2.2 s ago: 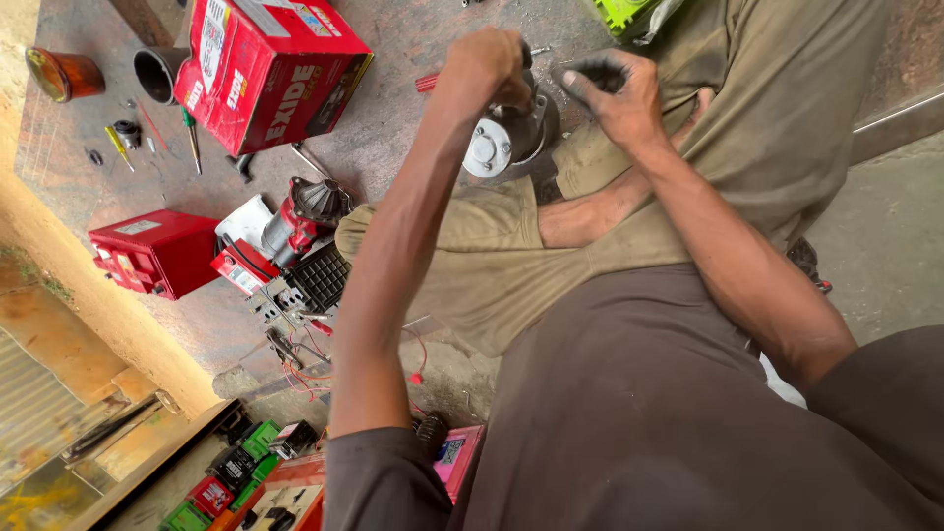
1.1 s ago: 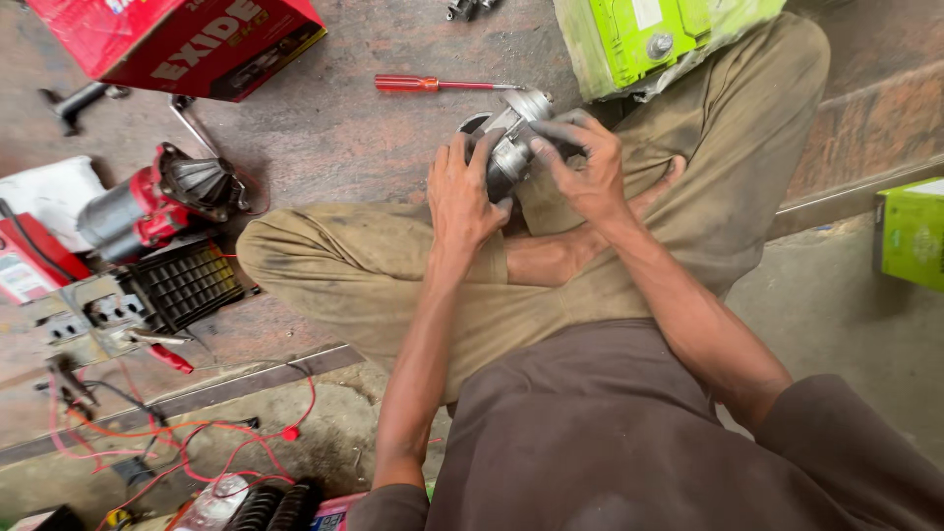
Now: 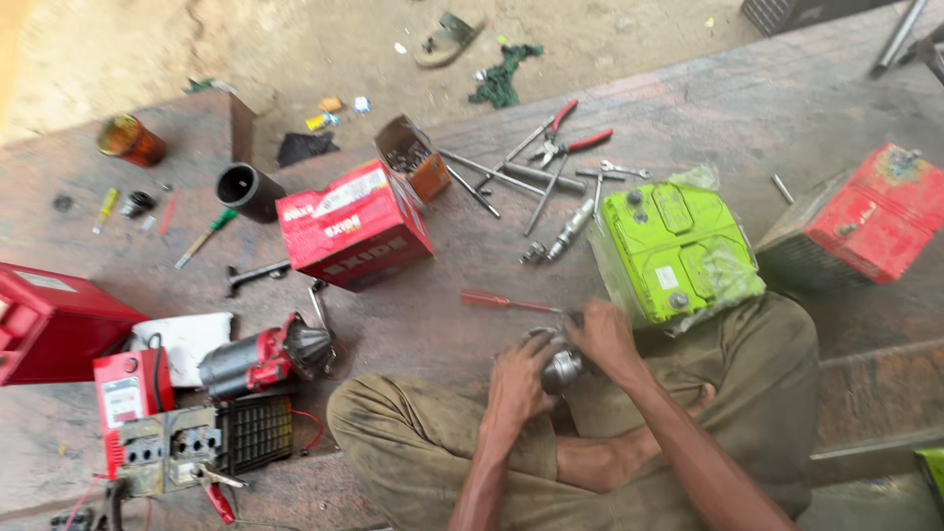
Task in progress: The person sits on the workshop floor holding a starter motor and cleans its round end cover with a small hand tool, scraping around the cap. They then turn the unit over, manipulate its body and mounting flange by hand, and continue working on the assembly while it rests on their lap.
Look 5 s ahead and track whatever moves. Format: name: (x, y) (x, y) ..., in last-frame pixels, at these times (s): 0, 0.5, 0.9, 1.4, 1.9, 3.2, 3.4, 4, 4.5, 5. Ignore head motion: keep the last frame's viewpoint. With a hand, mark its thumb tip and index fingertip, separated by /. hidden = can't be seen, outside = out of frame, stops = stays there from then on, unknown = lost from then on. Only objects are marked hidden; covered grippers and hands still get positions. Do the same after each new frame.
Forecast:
black and silver starter motor: (552, 361) (553, 362) (555, 364) (555, 368) (561, 363) (563, 363) (566, 365) (543, 336) (531, 346) (545, 345)
small dark piece of sandpaper: (572, 320) (597, 349) (609, 342) (615, 363) (612, 354) (600, 316) (621, 347) (609, 336) (583, 326) (586, 315)
left hand: (552, 395)/(561, 345) (538, 393)/(561, 352) (535, 395)/(564, 351) (533, 399)/(563, 355) (548, 395)/(564, 347) (552, 399)/(567, 348) (552, 400)/(570, 351) (537, 355)/(543, 311) (539, 337)/(536, 300) (553, 313)/(544, 297)
right hand: (569, 327)/(581, 322) (590, 339)/(600, 326) (596, 336)/(592, 328) (599, 348)/(601, 341) (595, 342)/(602, 345) (585, 322)/(605, 317) (592, 326)/(608, 325) (593, 331)/(598, 328) (566, 320)/(570, 311) (577, 322)/(582, 315)

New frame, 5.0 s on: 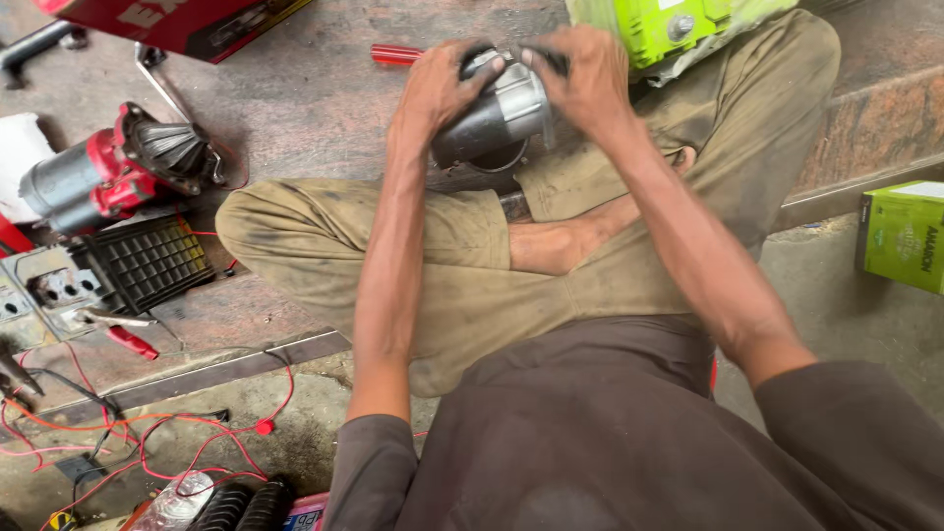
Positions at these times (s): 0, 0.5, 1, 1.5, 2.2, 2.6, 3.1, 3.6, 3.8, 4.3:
black and silver starter motor: (491, 112) (500, 109) (498, 108) (498, 107) (499, 106) (504, 107) (512, 99) (505, 97) stops
small dark piece of sandpaper: (546, 60) (569, 89) (580, 111) (581, 125) (552, 90) (556, 70) (535, 117) (568, 85) (562, 87) (530, 76)
left hand: (501, 64)/(487, 42) (512, 62)/(499, 43) (506, 58)/(496, 43) (503, 56)/(496, 43) (508, 56)/(498, 43) (511, 54)/(501, 43) (517, 49)/(505, 39) (506, 46)/(493, 36) (502, 46)/(488, 34) (477, 27)/(478, 37)
right hand: (534, 73)/(540, 62) (561, 91)/(552, 71) (564, 98)/(555, 86) (576, 116)/(569, 104) (548, 82)/(547, 67) (541, 77)/(547, 66) (534, 87)/(537, 82) (536, 80)/(542, 77) (528, 83)/(537, 79) (520, 63)/(531, 54)

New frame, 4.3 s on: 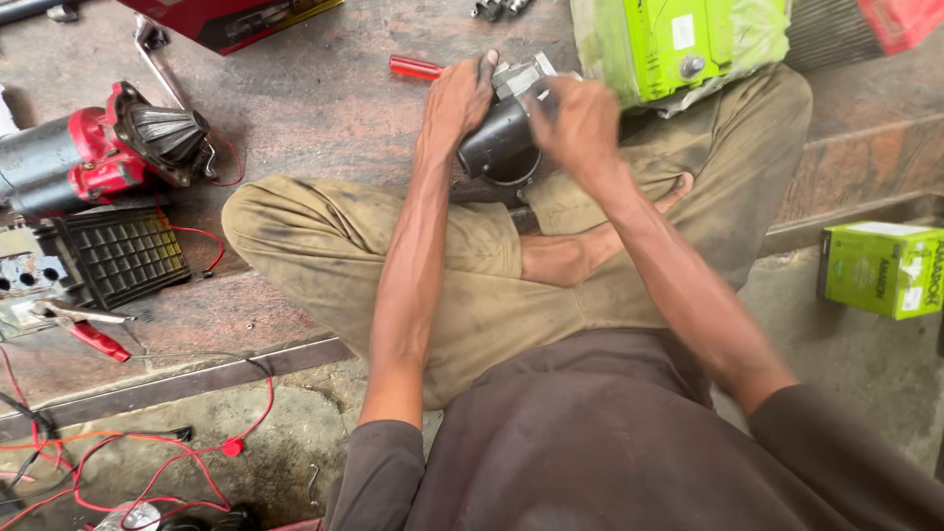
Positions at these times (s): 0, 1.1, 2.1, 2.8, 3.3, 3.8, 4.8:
black and silver starter motor: (504, 124) (501, 121) (490, 121) (494, 118) (501, 127) (516, 139) (510, 133)
small dark piece of sandpaper: (543, 100) hidden hidden (513, 61) (504, 58) (545, 115) (549, 111)
left hand: (491, 53)/(486, 62) (487, 52)/(478, 65) (472, 48)/(467, 67) (478, 61)/(473, 55) (499, 119)/(471, 65) (523, 160)/(503, 100) (516, 157)/(501, 93)
right hand: (535, 87)/(546, 81) (501, 61)/(503, 29) (498, 63)/(497, 43) (506, 66)/(502, 55) (519, 69)/(514, 51) (548, 127)/(549, 107) (550, 126)/(552, 98)

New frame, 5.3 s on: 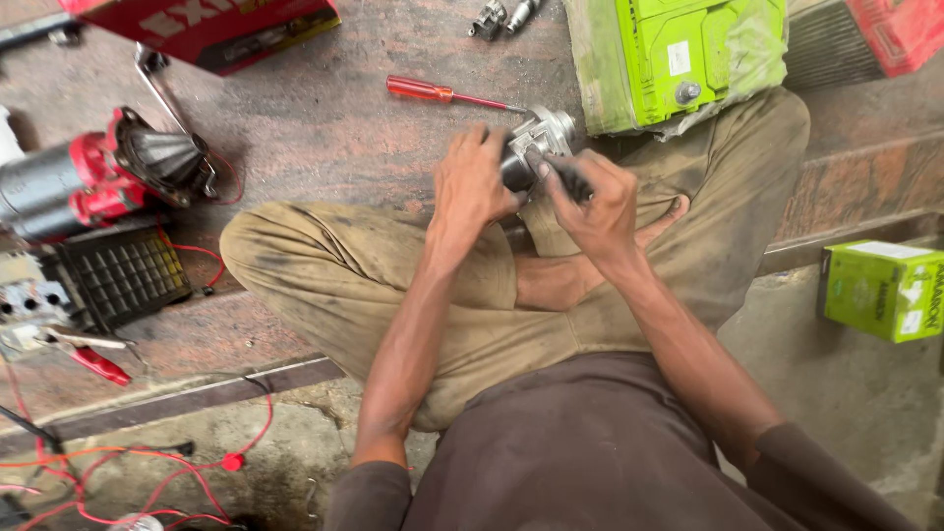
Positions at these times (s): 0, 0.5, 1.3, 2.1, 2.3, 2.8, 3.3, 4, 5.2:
black and silver starter motor: (524, 155) (519, 159) (521, 148) (523, 155) (504, 155) (505, 143) (493, 140) (494, 144) (508, 147)
small dark piece of sandpaper: (561, 174) (543, 121) (556, 136) (556, 158) (526, 134) (551, 172) (526, 158) (539, 127) (560, 147)
left hand: (513, 196)/(503, 137) (532, 182)/(505, 133) (535, 179)/(493, 97) (513, 184)/(494, 90) (513, 172)/(486, 82) (509, 167)/(478, 105) (497, 161)/(475, 102) (499, 166)/(478, 104) (498, 176)/(488, 121)
right hand: (539, 150)/(544, 143) (527, 141)/(547, 122) (529, 134)/(540, 113) (522, 135)/(529, 126) (519, 139)/(529, 130) (523, 148)/(527, 135) (524, 138)/(532, 130) (526, 126)/(531, 111) (545, 137)/(563, 123)

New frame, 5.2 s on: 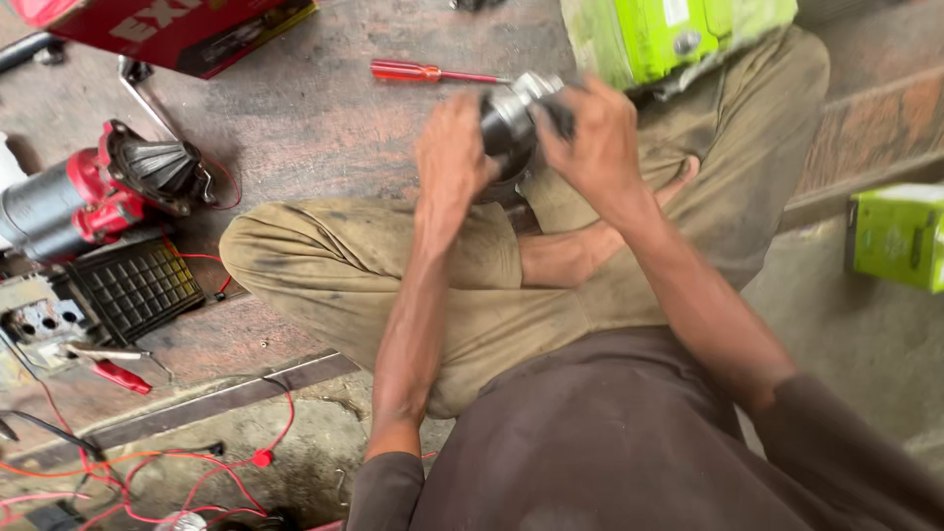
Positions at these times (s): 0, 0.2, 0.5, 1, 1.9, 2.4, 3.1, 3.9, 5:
black and silver starter motor: (503, 121) (493, 117) (496, 119) (498, 118) (500, 132) (504, 131) (507, 129) (502, 131) (483, 143)
small dark piece of sandpaper: (555, 115) (548, 124) (568, 106) (549, 123) (557, 102) (577, 103) (606, 105) (552, 78) (571, 135)
left hand: (495, 153)/(479, 96) (499, 146)/(468, 86) (497, 149)/(467, 88) (499, 154)/(475, 93) (478, 162)/(497, 98) (477, 158)/(504, 99) (476, 159)/(500, 95) (475, 161)/(497, 97) (462, 207)/(483, 100)
right hand: (538, 106)/(555, 89) (536, 114)/(540, 105) (553, 106)/(553, 97) (540, 107)/(544, 96) (539, 96)/(548, 88) (556, 103)/(562, 85) (580, 106)/(586, 92) (539, 81)/(560, 71) (551, 128)/(554, 117)

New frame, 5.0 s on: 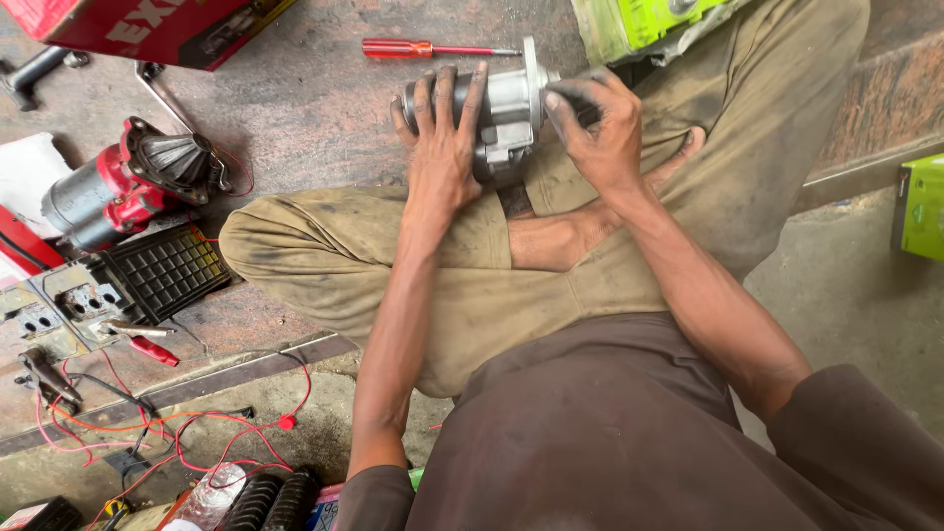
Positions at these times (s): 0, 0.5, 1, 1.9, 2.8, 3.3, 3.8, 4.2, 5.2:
black and silver starter motor: (484, 118) (492, 121) (498, 114) (495, 103) (497, 107) (495, 105) (488, 125) (493, 129) (491, 118)
small dark piece of sandpaper: (572, 106) (554, 73) (560, 80) (558, 54) (573, 94) (578, 104) (554, 96) (559, 84) (556, 82)
left hand: (468, 185)/(480, 72) (485, 181)/(489, 72) (532, 141)/(488, 60) (527, 134)/(485, 50) (520, 144)/(493, 60) (521, 140)/(485, 55) (528, 111)/(493, 28) (535, 132)/(509, 47) (528, 105)/(503, 27)
right hand: (551, 99)/(553, 87) (536, 84)/(550, 73) (560, 76)/(555, 64) (559, 53)/(549, 40) (572, 80)/(558, 62) (571, 85)/(566, 70) (552, 91)/(552, 82) (541, 74)/(548, 65) (551, 94)/(556, 77)

